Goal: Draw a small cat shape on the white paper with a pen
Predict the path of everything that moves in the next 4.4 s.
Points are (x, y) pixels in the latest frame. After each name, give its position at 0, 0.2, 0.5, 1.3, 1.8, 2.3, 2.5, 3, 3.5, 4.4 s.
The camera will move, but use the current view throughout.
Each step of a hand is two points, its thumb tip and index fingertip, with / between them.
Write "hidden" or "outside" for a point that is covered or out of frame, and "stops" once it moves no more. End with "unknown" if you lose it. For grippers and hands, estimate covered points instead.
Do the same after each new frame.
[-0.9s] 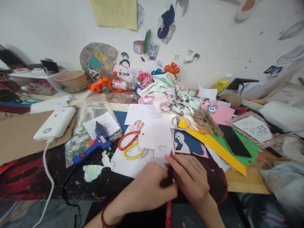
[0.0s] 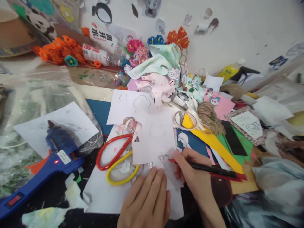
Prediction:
red and black pen: (207, 168) (207, 168) (206, 167) (206, 166) (206, 166) (210, 178) (207, 170) (206, 169) (206, 169) (207, 172)
right hand: (173, 150)/(179, 168) (173, 150)/(179, 168) (172, 150)/(178, 168) (172, 151)/(178, 167) (172, 151)/(178, 168) (176, 153)/(178, 157) (175, 151)/(180, 169) (173, 151)/(178, 168) stops

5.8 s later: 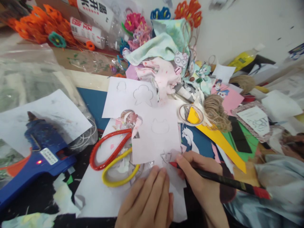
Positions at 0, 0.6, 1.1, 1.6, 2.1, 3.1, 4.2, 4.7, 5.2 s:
red and black pen: (217, 178) (216, 179) (216, 179) (217, 177) (225, 169) (219, 184) (210, 177) stops
left hand: (165, 191)/(169, 177) (164, 192)/(169, 177) (165, 190)/(169, 176) (166, 190)/(169, 175) (163, 193)/(167, 183) (164, 200)/(174, 191) (164, 196)/(169, 185) stops
right hand: (177, 153)/(181, 172) (176, 153)/(180, 174) (177, 153)/(180, 173) (176, 153)/(180, 172) (187, 140)/(190, 140) (184, 163)/(187, 170) (177, 156)/(180, 175) stops

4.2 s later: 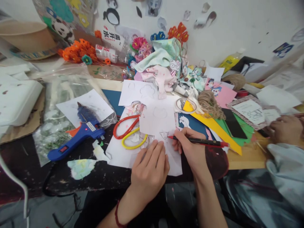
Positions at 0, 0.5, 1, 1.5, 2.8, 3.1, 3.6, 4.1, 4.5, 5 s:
red and black pen: (198, 141) (198, 141) (197, 141) (206, 129) (188, 125) stops
right hand: (174, 130)/(176, 143) (174, 131)/(176, 143) (174, 131)/(176, 143) (177, 119)/(180, 122) (164, 128)/(173, 137) (164, 128)/(172, 137) (165, 129)/(175, 137) stops

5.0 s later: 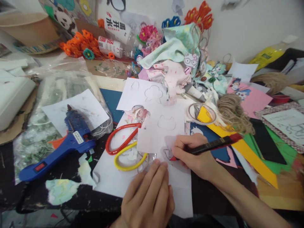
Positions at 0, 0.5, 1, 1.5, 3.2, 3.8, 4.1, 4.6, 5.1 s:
red and black pen: (206, 148) (206, 148) (206, 147) (222, 179) (221, 174) (214, 122) (227, 120) (243, 121) (243, 122)
white paper with sketches: (159, 118) (159, 118) (159, 118) (159, 118) (152, 124) (157, 72) (166, 63) (180, 54) (179, 55)
left hand: (164, 183)/(170, 174) (164, 182)/(169, 173) (164, 183)/(170, 173) (165, 185)/(171, 174) (153, 219)/(170, 208) (135, 173)/(139, 167) (149, 163)/(157, 158) (144, 161)/(152, 158) (148, 160)/(156, 157)
right hand: (173, 147)/(185, 160) (173, 147)/(183, 161) (174, 148)/(184, 163) (183, 148)/(189, 169) (194, 160)/(193, 162) (194, 93)/(192, 86) (196, 91)/(203, 104) (208, 89)/(215, 104) (210, 91)/(217, 103)

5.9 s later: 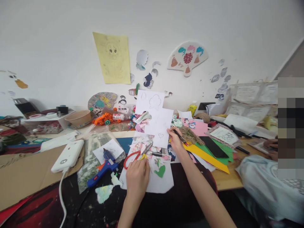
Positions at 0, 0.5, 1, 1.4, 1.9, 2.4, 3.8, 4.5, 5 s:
red and black pen: hidden hidden hidden (175, 165) (159, 178) (173, 170) (149, 170) (154, 168) (157, 168)
left hand: (146, 161)/(148, 162) (146, 161)/(148, 162) (146, 162)/(149, 161) (166, 180)/(171, 173) (161, 175)/(165, 171) (163, 174)/(172, 166) (157, 164)/(159, 166) (159, 164)/(162, 161) (158, 166)/(162, 163)

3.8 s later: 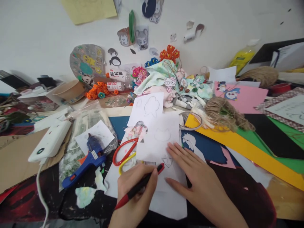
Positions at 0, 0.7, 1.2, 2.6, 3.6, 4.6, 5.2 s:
red and black pen: (140, 186) (149, 187) (155, 183) (155, 183) (156, 183) (165, 188) (165, 190)
left hand: (156, 174)/(159, 177) (160, 176)/(166, 171) (159, 174)/(167, 171) (158, 173)/(165, 173) (158, 174)/(165, 171) (169, 175)/(179, 174) (170, 174)/(178, 172)
right hand: (168, 176)/(166, 149) (168, 178)/(166, 148) (169, 177)/(166, 148) (171, 175)/(168, 150) (172, 176)/(171, 147) (175, 174)/(171, 146) (177, 175)/(171, 146)

